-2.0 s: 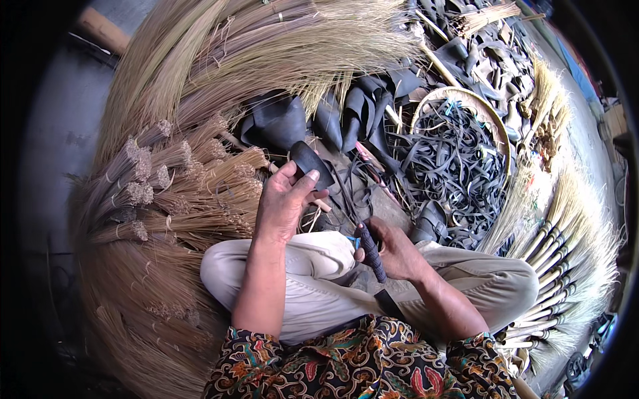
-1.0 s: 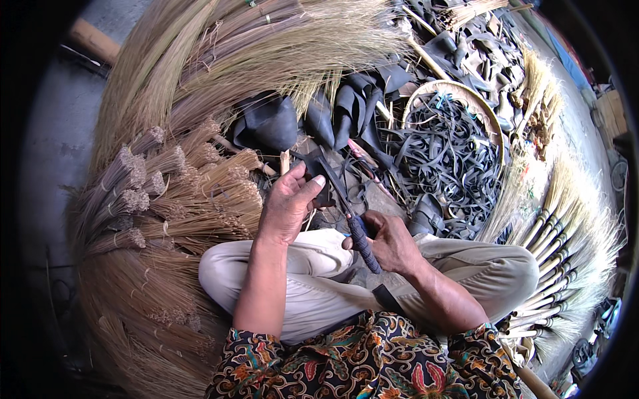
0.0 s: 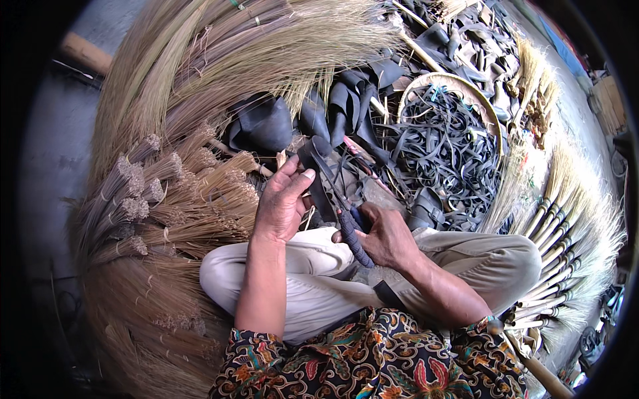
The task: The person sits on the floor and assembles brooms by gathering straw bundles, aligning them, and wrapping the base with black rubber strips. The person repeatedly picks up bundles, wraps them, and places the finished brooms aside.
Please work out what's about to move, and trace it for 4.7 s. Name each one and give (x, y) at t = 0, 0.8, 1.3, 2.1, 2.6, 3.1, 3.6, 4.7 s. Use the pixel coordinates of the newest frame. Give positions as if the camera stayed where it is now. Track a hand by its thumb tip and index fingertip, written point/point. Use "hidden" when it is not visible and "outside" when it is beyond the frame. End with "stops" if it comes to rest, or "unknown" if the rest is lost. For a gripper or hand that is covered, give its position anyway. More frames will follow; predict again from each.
large scissors with wrapped handles: (343, 206) (340, 202) (337, 200) (337, 204) (338, 203) (338, 198) (350, 194) (362, 204)
wide black rubber piece: (313, 172) (308, 155) (301, 152) (307, 169) (313, 176) (319, 188) (318, 186) (311, 160)
left hand: (313, 174)/(316, 151) (323, 183)/(321, 158) (323, 184)/(318, 158) (307, 169)/(306, 149) (308, 170)/(306, 149) (317, 179)/(315, 160) (315, 183)/(319, 169) (315, 172)/(316, 161)
right hand: (336, 235)/(362, 224) (338, 227)/(368, 215) (339, 229)/(366, 210) (339, 230)/(364, 213) (337, 229)/(366, 216) (339, 227)/(366, 214) (338, 217)/(357, 206) (347, 231)/(372, 212)

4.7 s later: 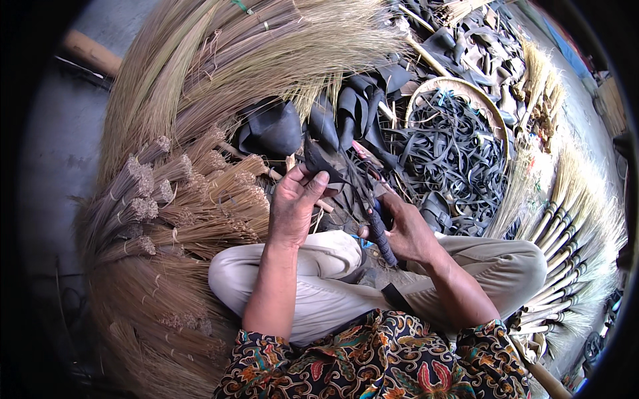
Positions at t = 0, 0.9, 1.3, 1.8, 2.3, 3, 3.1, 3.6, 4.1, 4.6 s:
large scissors with wrapped handles: (370, 207) (359, 211) (355, 207) (354, 205) (359, 204) (422, 163) (440, 156) (385, 192) (358, 216) (356, 215)
wide black rubber piece: (321, 164) (323, 164) (329, 168) (330, 173) (335, 177) (380, 184) (397, 178) (328, 177) (321, 168) (324, 170)
left hand: (325, 175)/(326, 165) (334, 179)/(324, 164) (330, 181)/(327, 169) (327, 175)/(329, 168) (335, 178)/(337, 174) (369, 206)/(374, 206) (368, 218)/(368, 223) (332, 182)/(334, 164) (332, 182)/(332, 174) (338, 187)/(339, 170)
right hand: (356, 234)/(380, 215) (352, 235)/(381, 222) (348, 232)/(378, 209) (351, 230)/(376, 213) (350, 221)/(375, 216) (391, 179)/(395, 172) (411, 164)/(412, 163) (364, 218)/(378, 209) (353, 243)/(369, 232) (350, 240)/(372, 231)

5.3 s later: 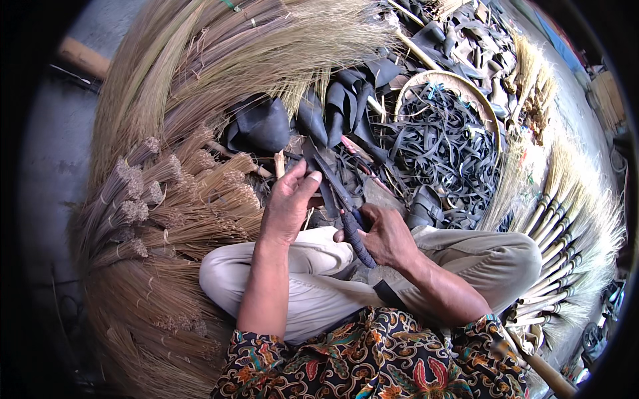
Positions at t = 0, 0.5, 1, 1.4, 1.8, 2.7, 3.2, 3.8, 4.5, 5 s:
large scissors with wrapped handles: (345, 205) (343, 204) (341, 207) (338, 202) (338, 203) (337, 207) (335, 207) (335, 203) (374, 181) (381, 177)
wide black rubber piece: (321, 182) (323, 186) (314, 175) (306, 151) (302, 152) (307, 170) (312, 179) (323, 201) (331, 187) (323, 172)
left hand: (323, 178)/(322, 154) (319, 176)/(322, 157) (314, 174)/(316, 155) (321, 180)/(326, 163) (318, 180)/(320, 159) (306, 169)/(308, 147) (307, 170)/(311, 149) (320, 188)/(326, 175) (308, 176)/(320, 159) (326, 176)/(330, 172)
right hand: (340, 234)/(361, 225) (334, 234)/(364, 228) (334, 236)/(363, 225) (333, 230)/(363, 217) (330, 233)/(362, 212) (334, 232)/(361, 219) (333, 231)/(361, 217) (335, 223)/(359, 216) (347, 211)/(349, 197) (356, 206)/(354, 204)

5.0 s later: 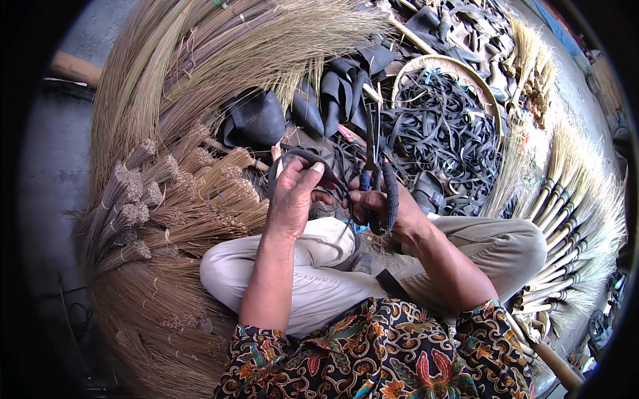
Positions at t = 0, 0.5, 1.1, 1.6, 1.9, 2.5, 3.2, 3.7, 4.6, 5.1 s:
large scissors with wrapped handles: (376, 165) (386, 160) (350, 200) (350, 197) (351, 197) (373, 185) (359, 192) (350, 193) (586, 189) (473, 306)
wide black rubber piece: (318, 163) (343, 174) (310, 161) (322, 168) (321, 165) (332, 162) (311, 160) (328, 179) (320, 176) hidden
left hand: (320, 166)/(324, 162) (330, 180)/(336, 165) (309, 162)/(305, 149) (323, 168)/(318, 155) (322, 166)/(318, 154) (322, 172)/(323, 152) (300, 157)/(300, 148) (321, 167)/(320, 155) (318, 180)/(309, 169) (326, 171)/(318, 165)
right hand: (352, 195)/(351, 193) (364, 183)/(364, 179) (341, 230)/(369, 204) (338, 226)/(369, 199) (340, 225)/(370, 207) (354, 202)/(366, 188) (346, 217)/(368, 195) (339, 226)/(369, 199) (569, 196)/(564, 185) (464, 302)/(463, 311)

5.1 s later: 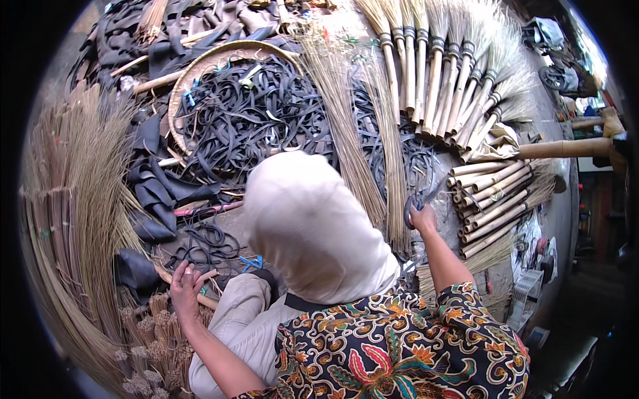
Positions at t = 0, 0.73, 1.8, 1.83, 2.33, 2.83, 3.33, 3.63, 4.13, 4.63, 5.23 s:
long straw bundle: (341, 130) (341, 130) (365, 7) outside (142, 142) (149, 169) (176, 142) (171, 144) (168, 121) (127, 225) (129, 228)
left hand: (187, 268)/(186, 263) (190, 268)/(191, 260) (201, 174)/(185, 150) (217, 169)/(187, 137) (230, 205)/(219, 195) (226, 210)/(209, 199) (252, 220)/(250, 225) (251, 229)/(247, 225) (231, 232)/(226, 231) (165, 281)/(157, 277) (162, 280)/(158, 279)
right hand: (410, 206)/(420, 210) (353, 174)/(377, 166) (340, 8)/(342, 17) outside (131, 220)/(137, 203) (175, 236)/(173, 223) (165, 203)/(164, 195) (167, 191)/(169, 199) (170, 201)/(182, 206) (204, 222)/(210, 216) (219, 238)/(225, 229)

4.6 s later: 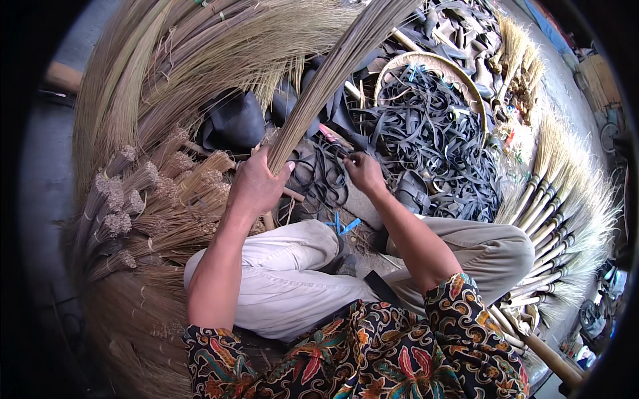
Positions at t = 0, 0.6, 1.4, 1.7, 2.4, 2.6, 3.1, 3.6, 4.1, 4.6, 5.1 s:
long straw bundle: (319, 90) (314, 94) (344, 93) (350, 92) (407, 137) (386, 103) (375, 104) (352, 82) (394, 96) (377, 71) (374, 88)
narrow black rubber strip: (339, 175) (324, 173) (276, 158) (288, 152) (315, 209) (311, 176) (294, 167) (297, 171) (309, 170) (294, 163) (312, 178)
left hand: (294, 165)/(282, 152) (283, 158)/(274, 151) (278, 166)/(266, 149) (282, 169)/(262, 138) (333, 240)/(335, 230) (326, 193)/(315, 182) (310, 176)/(303, 169) (306, 180)/(300, 170) (316, 180)/(308, 179) (299, 169)/(291, 151) (325, 197)/(327, 184)
right hand: (345, 159)/(350, 160) (328, 178)/(337, 178) (299, 168)/(303, 181) (303, 164)/(305, 178) (323, 183)/(319, 173) (334, 173)/(339, 166) (299, 167)/(305, 178) (345, 203)/(348, 203) (321, 171)/(330, 162) (301, 168)/(303, 167) (327, 175)/(317, 169)

